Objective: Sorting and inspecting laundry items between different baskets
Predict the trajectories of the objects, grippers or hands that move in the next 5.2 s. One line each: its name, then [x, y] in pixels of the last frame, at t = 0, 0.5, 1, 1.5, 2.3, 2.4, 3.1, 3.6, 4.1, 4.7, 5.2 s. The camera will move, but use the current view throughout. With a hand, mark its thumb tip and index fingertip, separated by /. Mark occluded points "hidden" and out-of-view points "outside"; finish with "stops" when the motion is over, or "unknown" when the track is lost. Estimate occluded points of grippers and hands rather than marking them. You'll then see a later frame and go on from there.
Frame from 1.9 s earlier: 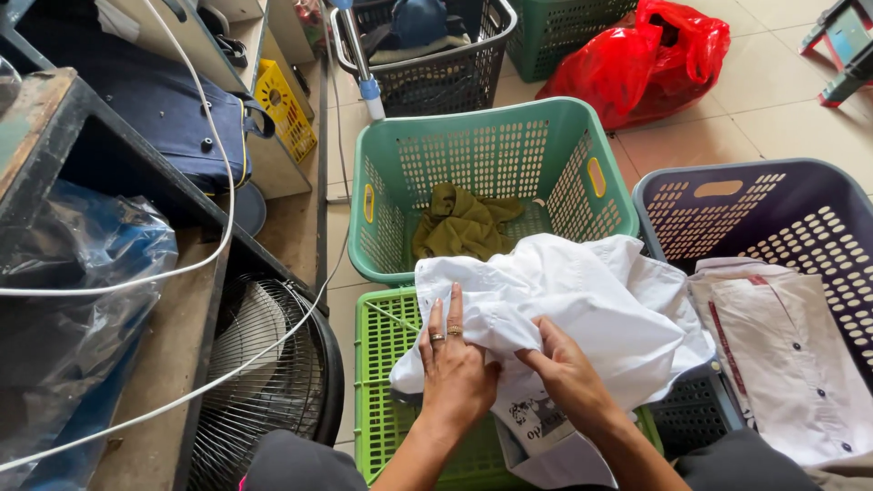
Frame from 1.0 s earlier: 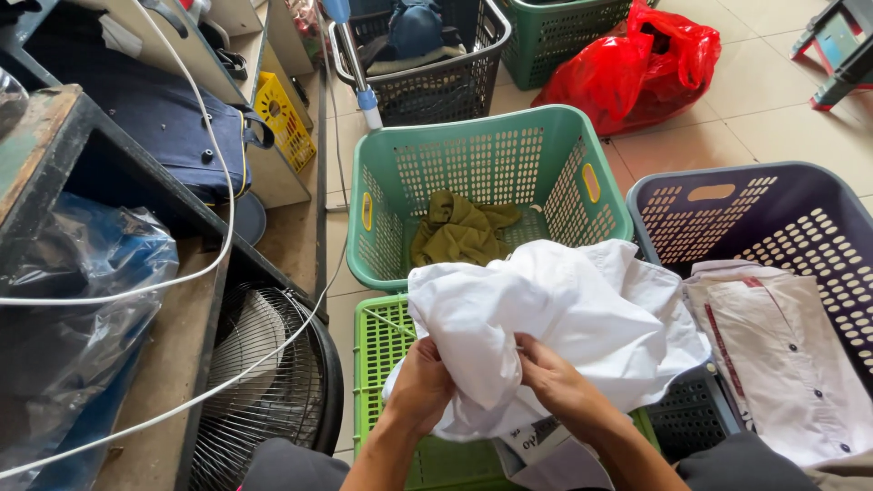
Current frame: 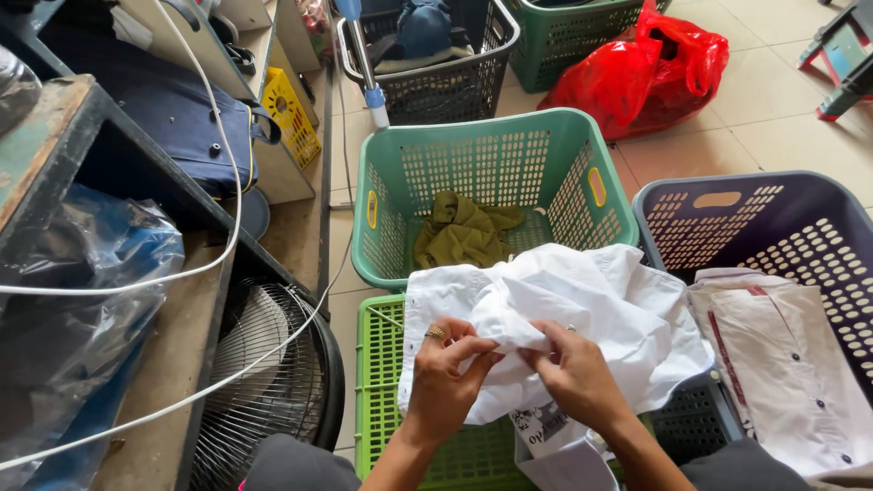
left hand: [499, 355]/[496, 346] [499, 369]/[494, 368] [477, 360]/[475, 352] [477, 364]/[481, 346] [463, 339]/[453, 325] [495, 362]/[486, 345] [483, 374]/[488, 329] [471, 369]/[487, 356] [490, 362]/[494, 342] [481, 352]/[496, 337] [485, 354]/[480, 326]
right hand: [523, 353]/[519, 332] [550, 341]/[524, 332] [537, 350]/[524, 338] [519, 376]/[499, 334] [578, 319]/[577, 296] [546, 343]/[540, 299] [534, 354]/[505, 335] [540, 365]/[525, 332] [523, 357]/[518, 327] [538, 357]/[524, 337] [518, 392]/[500, 362]

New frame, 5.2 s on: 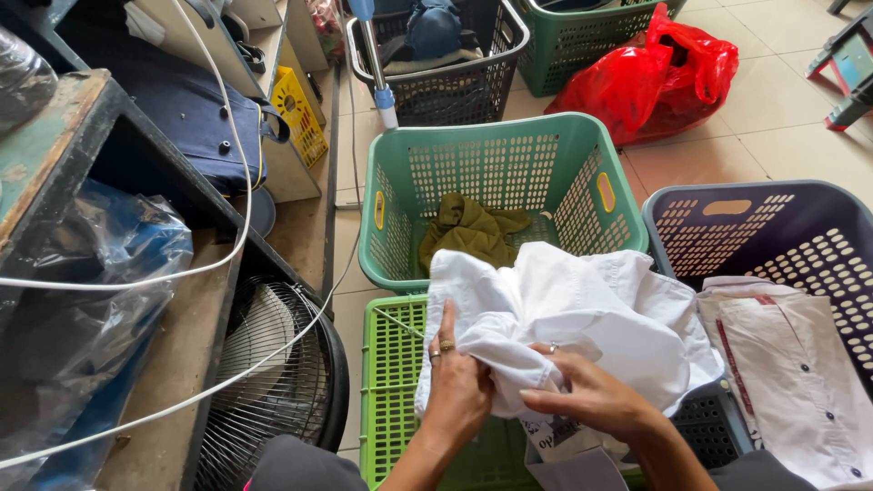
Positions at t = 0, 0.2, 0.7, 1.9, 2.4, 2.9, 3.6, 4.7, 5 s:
left hand: [493, 359]/[488, 331] [497, 357]/[490, 321] [499, 384]/[500, 332] [491, 389]/[503, 372] [504, 377]/[514, 349] [500, 372]/[497, 365] [396, 323]/[395, 319] [500, 372]/[501, 360] [487, 361]/[479, 355]
right hand: [527, 398]/[508, 368] [562, 337]/[541, 317] [526, 384]/[521, 375] [534, 365]/[523, 351] [512, 373]/[531, 341] [540, 347]/[520, 346] [600, 377]/[586, 373] [531, 376]/[512, 354] [550, 350]/[546, 343]

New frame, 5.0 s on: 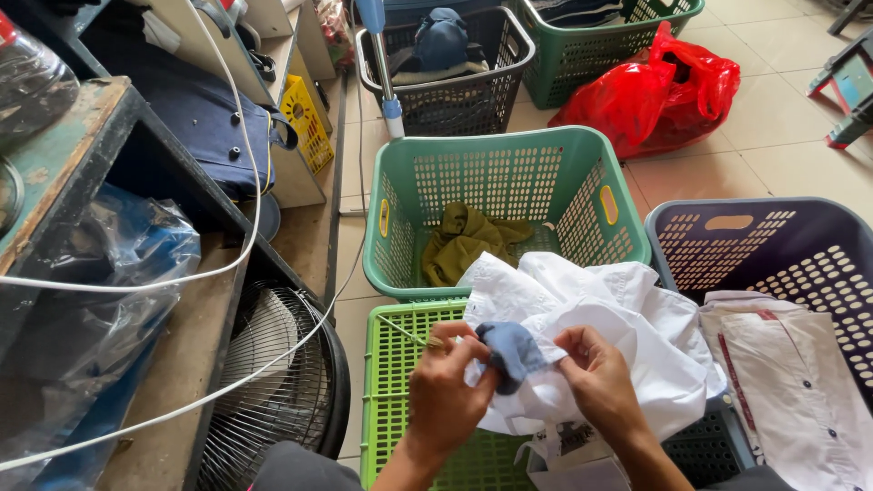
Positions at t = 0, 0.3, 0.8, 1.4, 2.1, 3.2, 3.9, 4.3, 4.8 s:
white shirt with blue-grey cuffs: [584, 348] [583, 345] [585, 349] [584, 345] [580, 346] [561, 347] [535, 338] stops
left hand: [493, 367]/[485, 361] [482, 363]/[465, 362] [497, 365]/[503, 341] [488, 362]/[480, 372] [474, 343]/[464, 369] [487, 355]/[484, 358] [528, 424]/[515, 396] [502, 351]/[503, 363] [363, 303]/[368, 316]
right hand: [554, 358]/[550, 351] [524, 382]/[520, 371] [532, 380]/[510, 348] [536, 363]/[556, 331] [569, 363]/[568, 355] [609, 348]/[617, 343] [581, 380]/[597, 355] [540, 396]/[573, 346] [614, 445]/[602, 438]

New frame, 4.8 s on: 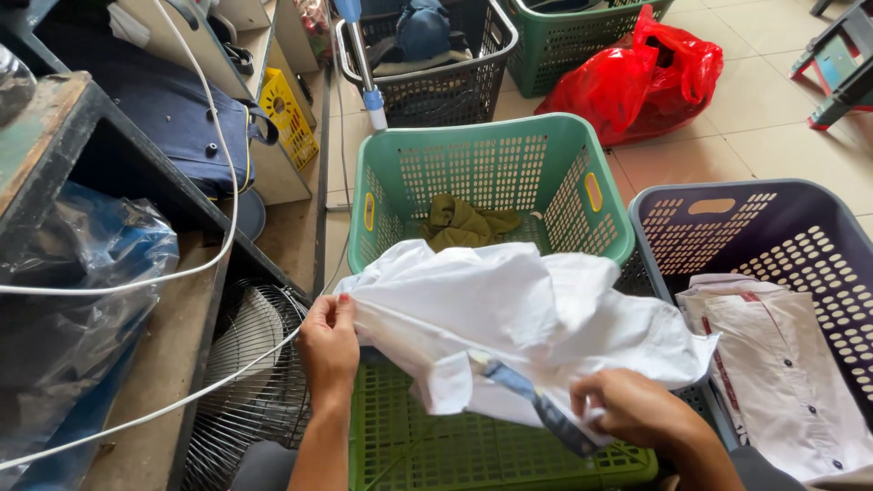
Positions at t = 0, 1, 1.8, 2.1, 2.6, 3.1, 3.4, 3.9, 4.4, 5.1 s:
white shirt with blue-grey cuffs: [516, 327] [506, 352] [498, 354] [493, 352] [485, 354] [482, 358] [482, 354] [486, 347] [491, 350] [484, 351]
left hand: [345, 298]/[351, 311] [468, 372]/[464, 368] [396, 305]/[401, 313] [455, 342]/[464, 332] [498, 373]/[503, 365] [470, 357]/[466, 360] [473, 387]/[493, 369] [470, 360]/[466, 361] [447, 355]/[464, 335] [474, 386]/[467, 383]
right hand: [599, 428]/[587, 422] [518, 403]/[523, 367] [576, 441]/[558, 427] [535, 389]/[559, 404] [552, 342]/[551, 366] [532, 355]/[521, 382] [541, 378]/[547, 354] [593, 316]/[605, 300] [566, 381]/[540, 347] [516, 371]/[509, 385]

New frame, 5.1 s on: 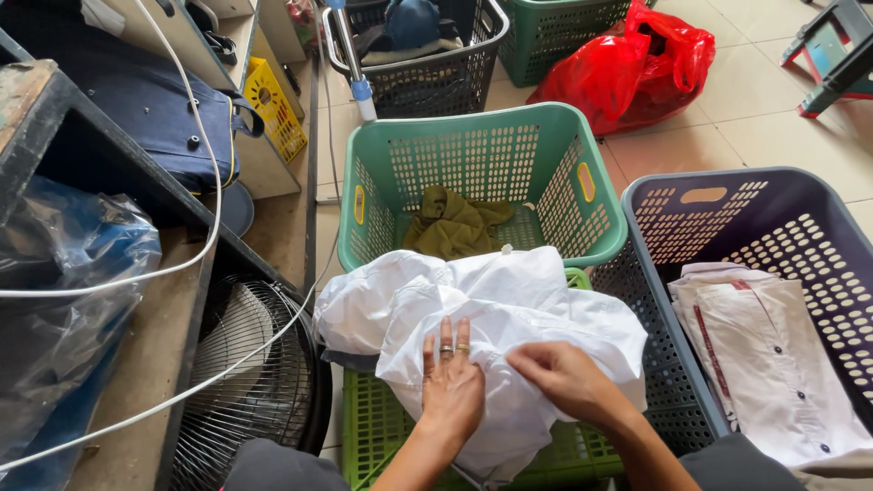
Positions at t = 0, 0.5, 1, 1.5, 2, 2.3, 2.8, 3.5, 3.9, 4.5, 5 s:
white shirt with blue-grey cuffs: [480, 344] [490, 343] [503, 344] [500, 342] [494, 341] [491, 341] [488, 341] [486, 309] [488, 316] [497, 316] [490, 311]
left hand: [470, 378]/[464, 376] [455, 414]/[450, 405] [483, 361]/[481, 358] [486, 361]/[500, 356] [507, 372]/[503, 325] [465, 373]/[463, 371] [433, 342]/[443, 298] [476, 357]/[482, 342] [482, 361]/[491, 347] [484, 352]/[481, 354] [453, 335]/[445, 342]
right hand: [513, 363]/[505, 377] [624, 335]/[609, 326] [509, 374]/[516, 313] [534, 355]/[539, 348] [510, 360]/[500, 341] [537, 339]/[528, 341] [504, 350]/[489, 323] [567, 308]/[565, 313] [538, 332]/[536, 340] [512, 405]/[530, 421] [554, 339]/[555, 349]

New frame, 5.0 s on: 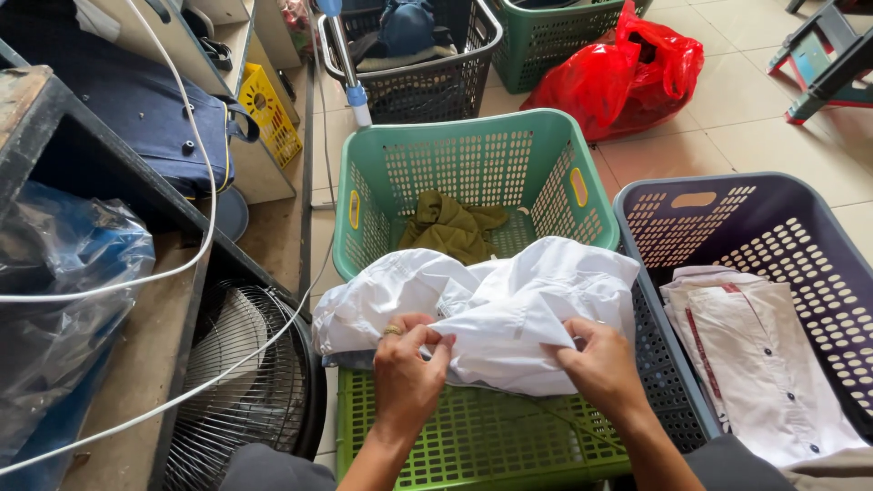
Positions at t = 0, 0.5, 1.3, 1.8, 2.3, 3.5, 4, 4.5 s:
left hand: [448, 340]/[439, 347] [478, 365]/[474, 352] [420, 325]/[423, 322] [485, 360]/[488, 359] [471, 358]/[479, 351] [483, 378]/[485, 366] [452, 359]/[454, 356] [492, 385]/[494, 390]
right hand: [548, 344]/[549, 354] [504, 377]/[496, 365] [579, 361]/[572, 335] [550, 345]/[556, 356] [554, 370]/[549, 365] [534, 353]/[529, 311] [614, 327]/[610, 322] [552, 359]/[550, 359]

